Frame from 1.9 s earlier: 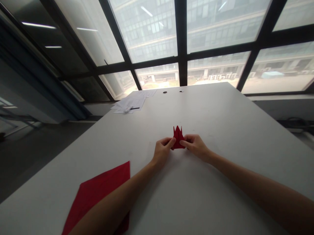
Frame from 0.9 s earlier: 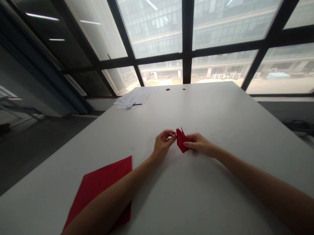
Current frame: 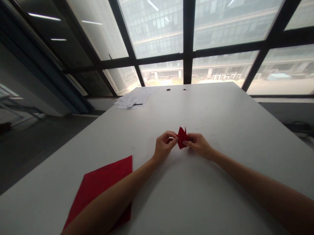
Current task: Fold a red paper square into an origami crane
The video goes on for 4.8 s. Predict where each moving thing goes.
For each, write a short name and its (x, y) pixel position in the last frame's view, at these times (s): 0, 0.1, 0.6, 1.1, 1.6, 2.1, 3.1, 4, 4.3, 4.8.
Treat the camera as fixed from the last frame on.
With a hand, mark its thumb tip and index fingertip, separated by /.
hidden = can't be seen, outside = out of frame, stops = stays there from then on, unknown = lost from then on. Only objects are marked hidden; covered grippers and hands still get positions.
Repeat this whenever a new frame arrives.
left hand: (178, 138)/(176, 139) (178, 138)/(176, 138) (175, 133)/(176, 132) (178, 136)/(180, 137) (178, 136)/(179, 137) (181, 138)/(182, 138) (183, 140)/(182, 141) (182, 138)/(182, 137) stops
right hand: (183, 142)/(181, 142) (183, 142)/(181, 142) (183, 141)/(180, 141) (183, 142)/(181, 143) (184, 138)/(185, 146) (184, 138)/(184, 143) (184, 140)/(183, 143) (188, 131)/(186, 134) (185, 137)/(186, 137) (187, 135)/(187, 135)

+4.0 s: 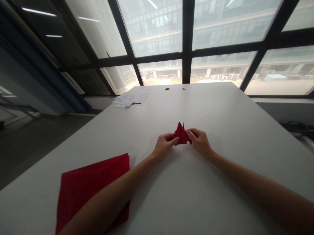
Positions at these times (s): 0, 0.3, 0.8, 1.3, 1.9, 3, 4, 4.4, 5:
left hand: (180, 138)/(180, 137) (178, 135)/(179, 134) (180, 137)/(180, 135) (176, 133)/(179, 134) (181, 139)/(175, 132) (180, 139)/(179, 136) (180, 139)/(180, 138) stops
right hand: (187, 131)/(184, 134) (184, 137)/(184, 137) (185, 135)/(186, 134) (185, 137)/(184, 138) (183, 137)/(184, 127) (181, 137)/(181, 136) (181, 138)/(182, 139) (183, 136)/(182, 138) (183, 136)/(182, 138)

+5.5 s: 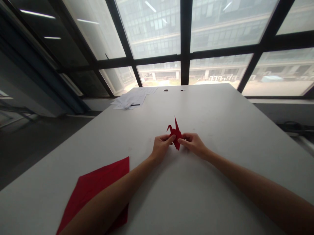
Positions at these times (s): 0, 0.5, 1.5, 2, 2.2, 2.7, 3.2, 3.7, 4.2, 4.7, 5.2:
red origami crane: (176, 136) (177, 137) (178, 139) (180, 138) (179, 138) (185, 122) stops
red paper square: (97, 187) (97, 187) (97, 187) (97, 187) (97, 187) (97, 187) (97, 187) (97, 187) (97, 187) (110, 198) (117, 197)
left hand: (176, 135)/(177, 137) (177, 136)/(178, 138) (177, 136)/(176, 139) (178, 138)/(173, 127) (178, 139)/(173, 126) (167, 139)/(166, 127) (167, 139)/(167, 129) (176, 129)/(179, 124) (110, 175)/(117, 167) (111, 181)/(113, 166) (93, 175)/(105, 164)
right hand: (178, 140)/(177, 141) (180, 136)/(179, 140) (181, 136)/(180, 137) (183, 133)/(183, 133) (182, 135)/(182, 135) (187, 117)/(188, 117) (191, 117)/(191, 115) (197, 116)/(194, 115) (193, 119)/(190, 116) (131, 201)/(123, 173) (134, 201)/(128, 177)

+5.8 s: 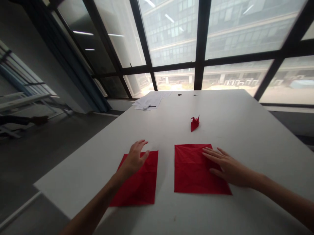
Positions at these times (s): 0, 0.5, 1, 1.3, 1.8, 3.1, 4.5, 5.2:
red paper square: (198, 165) (210, 155) (210, 154) (212, 153) (215, 153) stops
left hand: (149, 150)/(149, 142) (202, 161)/(204, 143) (200, 158)/(203, 142) (198, 153)/(203, 148) (200, 153)/(205, 150) (203, 157)/(207, 152) (199, 151)/(203, 145) (198, 149)/(202, 146)
right hand: (211, 169)/(201, 152) (222, 165)/(216, 146) (222, 163)/(217, 146) (225, 158)/(220, 148) (231, 149)/(227, 150) (223, 156)/(222, 153) (225, 158)/(221, 154) (229, 153)/(224, 153)

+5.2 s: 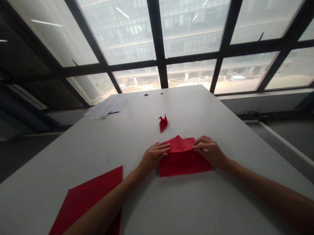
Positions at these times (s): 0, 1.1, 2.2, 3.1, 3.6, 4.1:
red paper square: (182, 154) (181, 155) (181, 153) (175, 143) (176, 147) (178, 149)
left hand: (167, 154)/(172, 148) (168, 155)/(171, 154) (167, 153)/(168, 154) (162, 147)/(164, 148) (164, 148)/(165, 150) (165, 149)/(167, 150)
right hand: (195, 148)/(192, 150) (195, 150)/(192, 152) (200, 137)/(196, 130) (182, 144)/(188, 143) (183, 142)/(183, 138) (192, 132)/(188, 126)

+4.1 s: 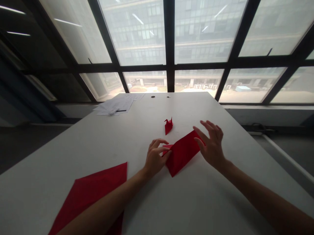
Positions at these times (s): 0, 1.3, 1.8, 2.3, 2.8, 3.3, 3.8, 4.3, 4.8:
red paper square: (183, 151) (182, 159) (181, 162) (181, 158) (181, 156) (182, 153) (183, 165) (184, 167) (184, 167)
left hand: (170, 150)/(172, 152) (174, 162)/(176, 152) (175, 163)/(176, 154) (175, 155)/(176, 155) (172, 155)/(174, 155) (172, 152)/(171, 153) (169, 148)/(172, 146) (172, 157)/(177, 153) (173, 158)/(180, 153)
right hand: (198, 137)/(194, 130) (189, 150)/(184, 153) (188, 152)/(184, 154) (190, 147)/(184, 148) (193, 144)/(186, 146) (195, 142)/(189, 143) (192, 148)/(186, 149) (191, 150)/(185, 153) (190, 150)/(185, 153)

